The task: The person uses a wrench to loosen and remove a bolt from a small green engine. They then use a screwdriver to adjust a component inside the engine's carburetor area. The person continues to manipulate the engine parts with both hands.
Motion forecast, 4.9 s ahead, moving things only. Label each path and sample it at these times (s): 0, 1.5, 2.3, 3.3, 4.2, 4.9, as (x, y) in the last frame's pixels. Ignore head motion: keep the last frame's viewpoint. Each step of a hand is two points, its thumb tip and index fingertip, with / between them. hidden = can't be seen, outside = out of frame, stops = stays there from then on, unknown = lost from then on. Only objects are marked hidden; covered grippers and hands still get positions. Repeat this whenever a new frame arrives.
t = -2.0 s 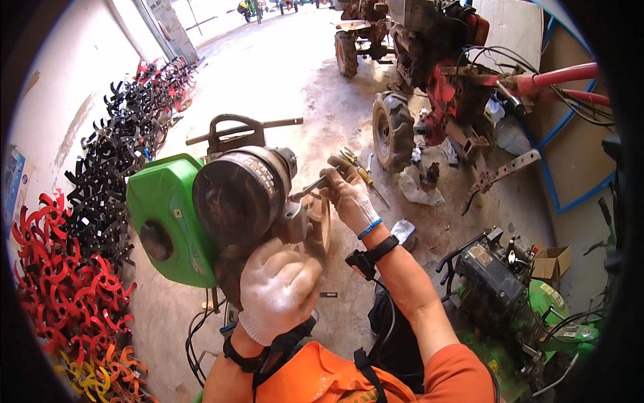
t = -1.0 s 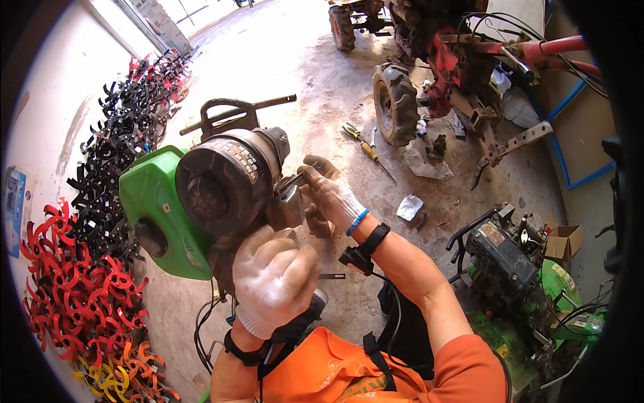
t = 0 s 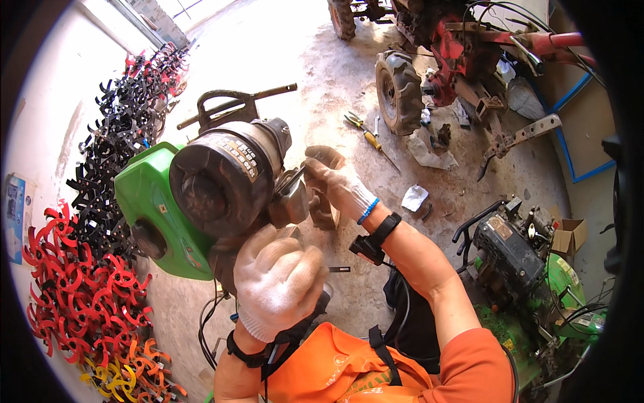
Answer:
dark metal socket wrench: (295, 177) (299, 141) (329, 141) (325, 154) (337, 134) (407, 173)
left hand: (318, 266)/(321, 252) (319, 264)/(323, 250) (328, 261)/(328, 246) (334, 258)/(327, 252) (335, 257)/(328, 256) (331, 244)/(325, 238)
right hand: (308, 159)/(305, 152) (305, 126)/(303, 110) (338, 131)/(333, 128) (331, 146)/(328, 151) (350, 122)/(349, 119) (425, 155)/(420, 152)

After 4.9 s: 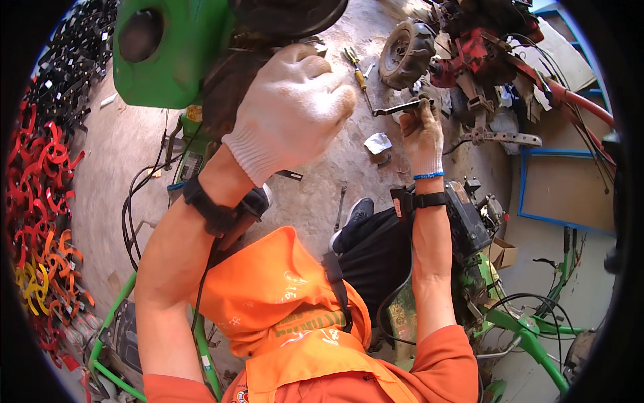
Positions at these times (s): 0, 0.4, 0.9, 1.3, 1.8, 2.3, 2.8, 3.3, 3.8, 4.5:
dark metal socket wrench: (401, 107) (379, 81) (347, 83) (350, 80) (350, 72) (339, 66) (332, 65) (311, 56) (306, 52) (317, 32)
left hand: (342, 110)/(345, 98) (336, 112)/(337, 106) (329, 127)/(332, 109) (325, 112)/(324, 85) (328, 110)/(317, 92) (324, 127)/(328, 88) (311, 121)/(319, 84) (295, 120)/(313, 80) (293, 123)/(316, 81) (301, 121)/(318, 80)
right hand: (425, 100)/(421, 96) (409, 73)/(404, 68) (371, 69)/(367, 63) (369, 70)/(362, 62) (367, 65)/(363, 58) (348, 62)/(344, 56) (350, 56)/(343, 52) (332, 48)/(322, 46) (324, 47)/(319, 44) (324, 22)/(315, 20)

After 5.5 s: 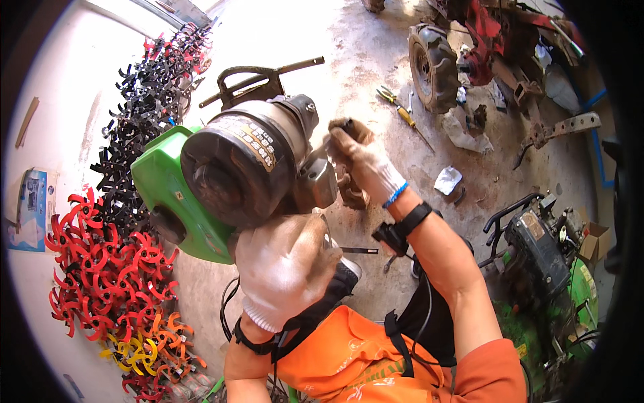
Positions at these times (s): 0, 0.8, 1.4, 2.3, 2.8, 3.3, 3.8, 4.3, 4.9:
dark metal socket wrench: (322, 148) (322, 143) (327, 144) (337, 150) (329, 154) (325, 153) (326, 155) (325, 149) (325, 127)
right hand: (331, 129)/(327, 128) (336, 126)/(328, 124) (339, 131)/(335, 131) (347, 138)/(340, 134) (340, 143)/(336, 137) (340, 138)/(336, 133) (341, 142)/(337, 138) (335, 136)/(330, 132) (334, 106)/(322, 103)

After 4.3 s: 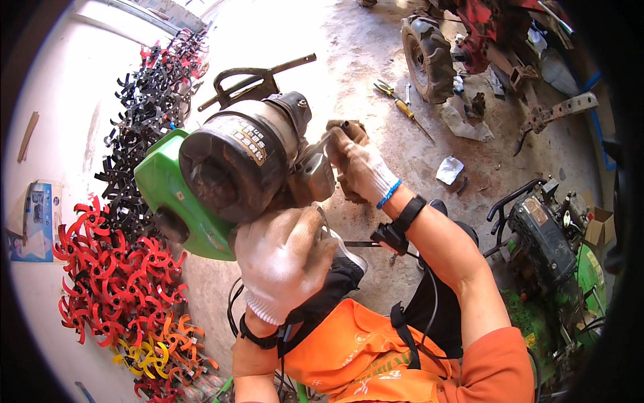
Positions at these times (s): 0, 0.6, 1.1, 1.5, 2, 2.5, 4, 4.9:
dark metal socket wrench: (322, 144) (320, 123) (323, 136) (321, 145) (313, 121) (338, 136) (323, 154) (334, 145)
right hand: (331, 131)/(326, 127) (327, 102)/(316, 99) (333, 122)/(324, 119) (336, 132)/(329, 129) (318, 106)/(309, 104) (346, 125)/(342, 120) (343, 136)/(340, 131) (341, 131)/(336, 127)

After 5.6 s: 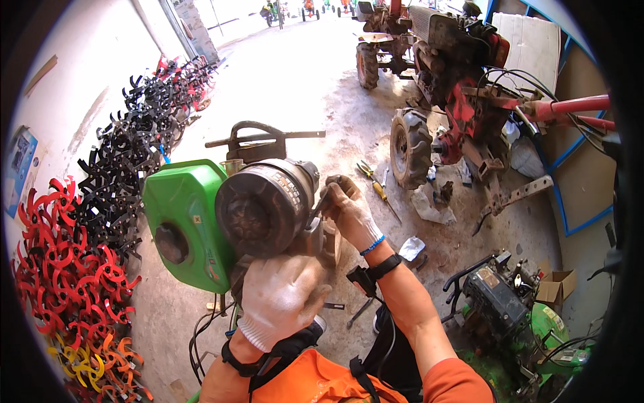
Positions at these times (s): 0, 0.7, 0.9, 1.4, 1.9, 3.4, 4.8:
right hand: (330, 184)/(325, 181) (324, 201)/(326, 194) (324, 203)/(323, 196) (332, 202)/(328, 198) (333, 199)/(330, 195) (323, 195)/(318, 195) (325, 193)/(321, 187)

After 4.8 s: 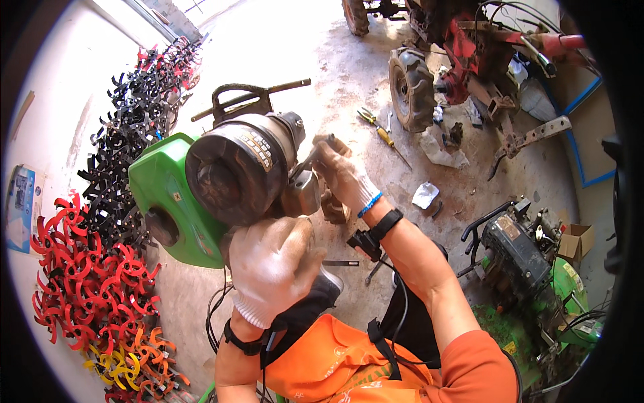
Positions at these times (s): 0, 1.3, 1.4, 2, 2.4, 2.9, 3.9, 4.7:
dark metal socket wrench: (308, 158) (328, 159) (327, 161) (322, 163) (304, 146) (309, 160) (300, 148) (306, 164)
right hand: (319, 145)/(315, 139) (338, 147)/(332, 144) (339, 153)/(333, 149) (336, 153)/(330, 148) (311, 130)/(307, 125) (322, 146)/(317, 144) (308, 128)/(301, 124) (322, 152)/(318, 148)

